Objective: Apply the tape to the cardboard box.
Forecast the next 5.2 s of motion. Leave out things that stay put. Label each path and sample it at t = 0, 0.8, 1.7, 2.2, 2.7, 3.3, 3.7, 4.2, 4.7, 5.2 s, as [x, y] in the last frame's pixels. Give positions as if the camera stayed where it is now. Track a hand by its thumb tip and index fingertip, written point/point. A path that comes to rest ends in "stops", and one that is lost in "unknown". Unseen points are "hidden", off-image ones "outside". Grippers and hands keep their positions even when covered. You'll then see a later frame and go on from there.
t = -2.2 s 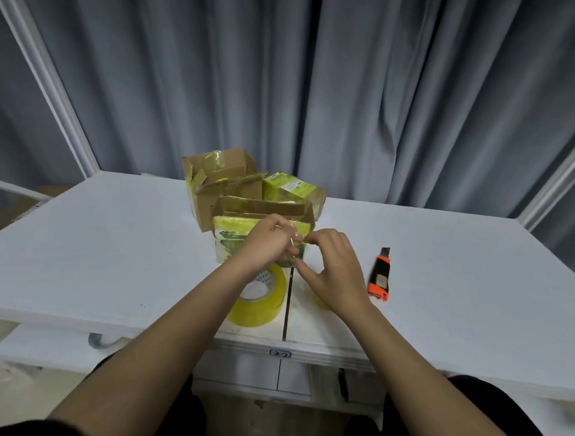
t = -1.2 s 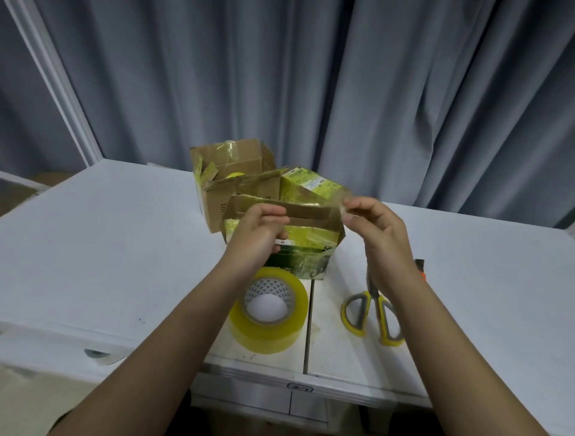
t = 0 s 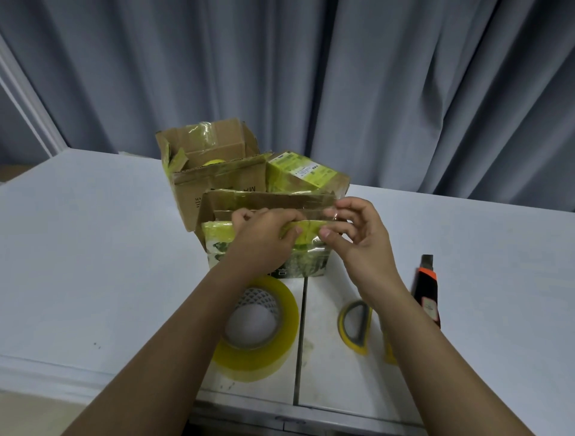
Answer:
green and yellow printed cardboard box: [268, 235] [269, 237] [269, 237] [268, 236] [268, 237] [276, 240] [277, 239] [277, 241] [277, 243] [270, 243]
strip of clear tape: [310, 215] [311, 216] [312, 216] [312, 217] [313, 217] [317, 222] [321, 220] [319, 219] [321, 219] [316, 222]
left hand: [299, 218]/[307, 218] [293, 232]/[310, 217] [298, 223]/[312, 217] [308, 219]/[309, 221] [306, 218]/[306, 222] [311, 219]/[308, 224] [316, 206]/[306, 230] [311, 201]/[298, 239] [312, 203]/[296, 240] [307, 208]/[292, 240]
right hand: [320, 230]/[334, 204] [320, 227]/[334, 204] [316, 228]/[330, 204] [317, 228]/[328, 206] [313, 241]/[323, 207] [349, 234]/[365, 194] [341, 254]/[334, 249] [324, 245]/[306, 239] [344, 249]/[339, 241] [311, 253]/[322, 234]

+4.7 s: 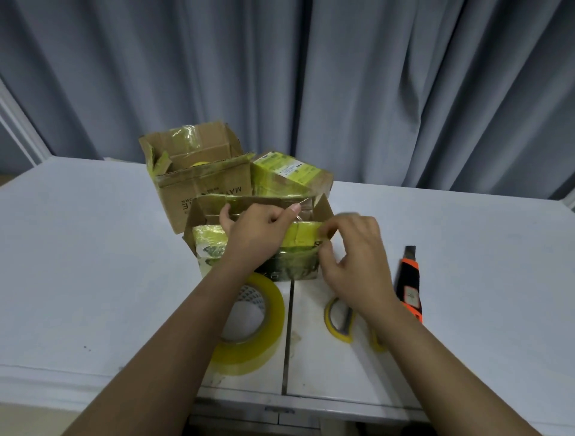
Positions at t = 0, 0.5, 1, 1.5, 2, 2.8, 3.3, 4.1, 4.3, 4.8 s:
strip of clear tape: [303, 214] [298, 218] [296, 224] [292, 228] [295, 225] hidden hidden hidden hidden hidden
left hand: [293, 199]/[280, 236] [288, 204]/[275, 236] [291, 206]/[278, 219] [276, 192]/[254, 177] [292, 219]/[277, 244] [287, 250]/[292, 228] [295, 241]/[287, 239] [299, 245]/[297, 239] [302, 249]/[284, 227] [290, 249]/[288, 246]
right hand: [325, 242]/[320, 235] [294, 247]/[304, 229] [293, 245]/[304, 227] [292, 248]/[306, 232] [292, 246]/[304, 230] [293, 249]/[303, 232] [307, 252]/[314, 240] [304, 254]/[304, 245] [300, 251]/[301, 235] [291, 248]/[303, 251]

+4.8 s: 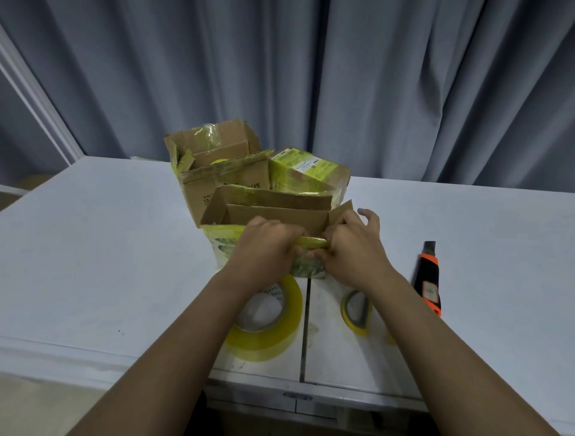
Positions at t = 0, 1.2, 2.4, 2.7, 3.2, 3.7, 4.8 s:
green and yellow printed cardboard box: [274, 233] [254, 258] [230, 220] [234, 226] [234, 233] [245, 230] [224, 318]
left hand: [308, 244]/[306, 240] [248, 213]/[220, 192] [239, 230]/[246, 192] [242, 237]/[248, 195] [243, 227]/[231, 207] [263, 233]/[250, 204] [238, 253]/[234, 214]
right hand: [308, 242]/[321, 246] [315, 252]/[327, 252] [323, 209]/[317, 201] [324, 225]/[328, 214] [304, 223]/[330, 188] [313, 225]/[317, 227] [272, 342]/[258, 314]

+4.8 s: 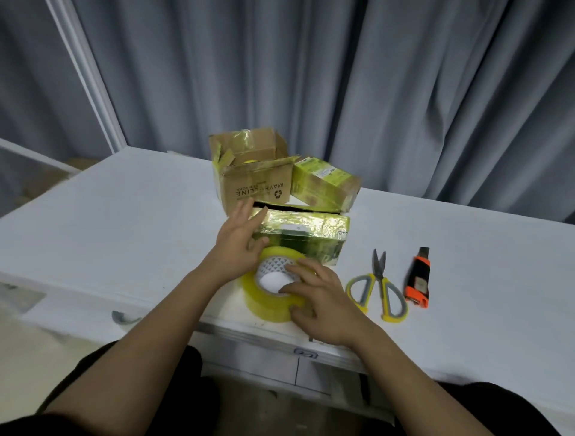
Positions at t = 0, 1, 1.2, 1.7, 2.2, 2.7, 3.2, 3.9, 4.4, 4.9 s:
roll of yellowish packing tape: [276, 282] [277, 286] [283, 282] [317, 253] [303, 275] [309, 295] [382, 250] [341, 191] [331, 198] [316, 197]
left hand: [266, 235]/[266, 204] [231, 287]/[235, 290] [239, 278]/[243, 281] [251, 231]/[271, 220] [232, 247]/[236, 232] [259, 258]/[251, 251] [263, 172]/[260, 153] [271, 221]/[258, 149] [265, 221]/[247, 159] [226, 182]/[203, 168]
right hand: [288, 306]/[279, 285] [284, 281]/[304, 260] [296, 285]/[314, 258] [325, 272]/[340, 239] [315, 303]/[320, 243] [306, 313]/[316, 272] [359, 217]/[369, 201] [307, 154]/[313, 156] [296, 166]/[304, 166] [298, 157]/[291, 151]

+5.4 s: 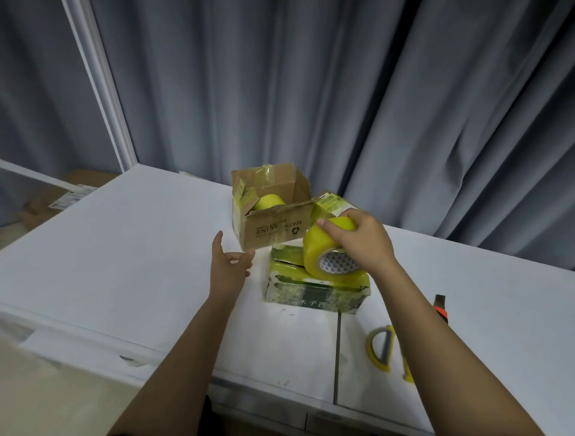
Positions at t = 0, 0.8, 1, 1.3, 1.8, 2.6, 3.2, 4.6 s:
green and yellow printed cardboard box: [314, 283] [314, 283] [314, 283] [314, 283] [314, 283] [314, 283] [317, 284] [285, 313]
roll of yellowish packing tape: [335, 251] [336, 254] [335, 254] [335, 253] [334, 254] [335, 255] [341, 251] [340, 281]
left hand: [252, 248]/[219, 231] [271, 247]/[238, 237] [270, 251]/[236, 240] [267, 251]/[239, 246] [266, 257]/[236, 243] [279, 247]/[280, 247] [305, 294]/[284, 233] [276, 327]/[263, 255]
right hand: [320, 217]/[334, 226] [326, 219]/[337, 227] [323, 218]/[335, 229] [322, 220]/[335, 230] [321, 219]/[335, 226] [321, 221]/[338, 234] [359, 230]/[349, 229] [342, 245]/[345, 263]

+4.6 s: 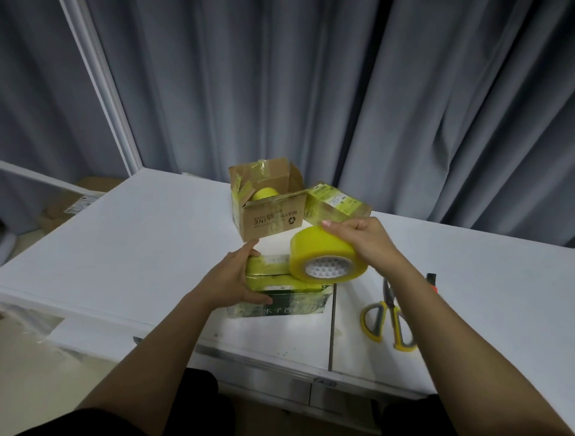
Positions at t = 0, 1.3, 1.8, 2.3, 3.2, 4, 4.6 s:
green and yellow printed cardboard box: [280, 288] [281, 283] [283, 283] [285, 283] [281, 264] [274, 259] [277, 267]
roll of yellowish packing tape: [327, 255] [376, 276] [379, 277] [380, 277] [374, 302] [346, 326] [351, 328]
left hand: [273, 302]/[260, 240] [272, 299]/[274, 253] [284, 295]/[262, 250] [284, 295]/[270, 254] [299, 263]/[309, 249] [277, 269]/[290, 243] [297, 271]/[261, 266]
right hand: [325, 221]/[332, 240] [329, 262]/[351, 254] [333, 260]/[357, 254] [336, 260]/[364, 257] [339, 263]/[358, 268] [327, 276]/[327, 286] [353, 290]/[345, 292]

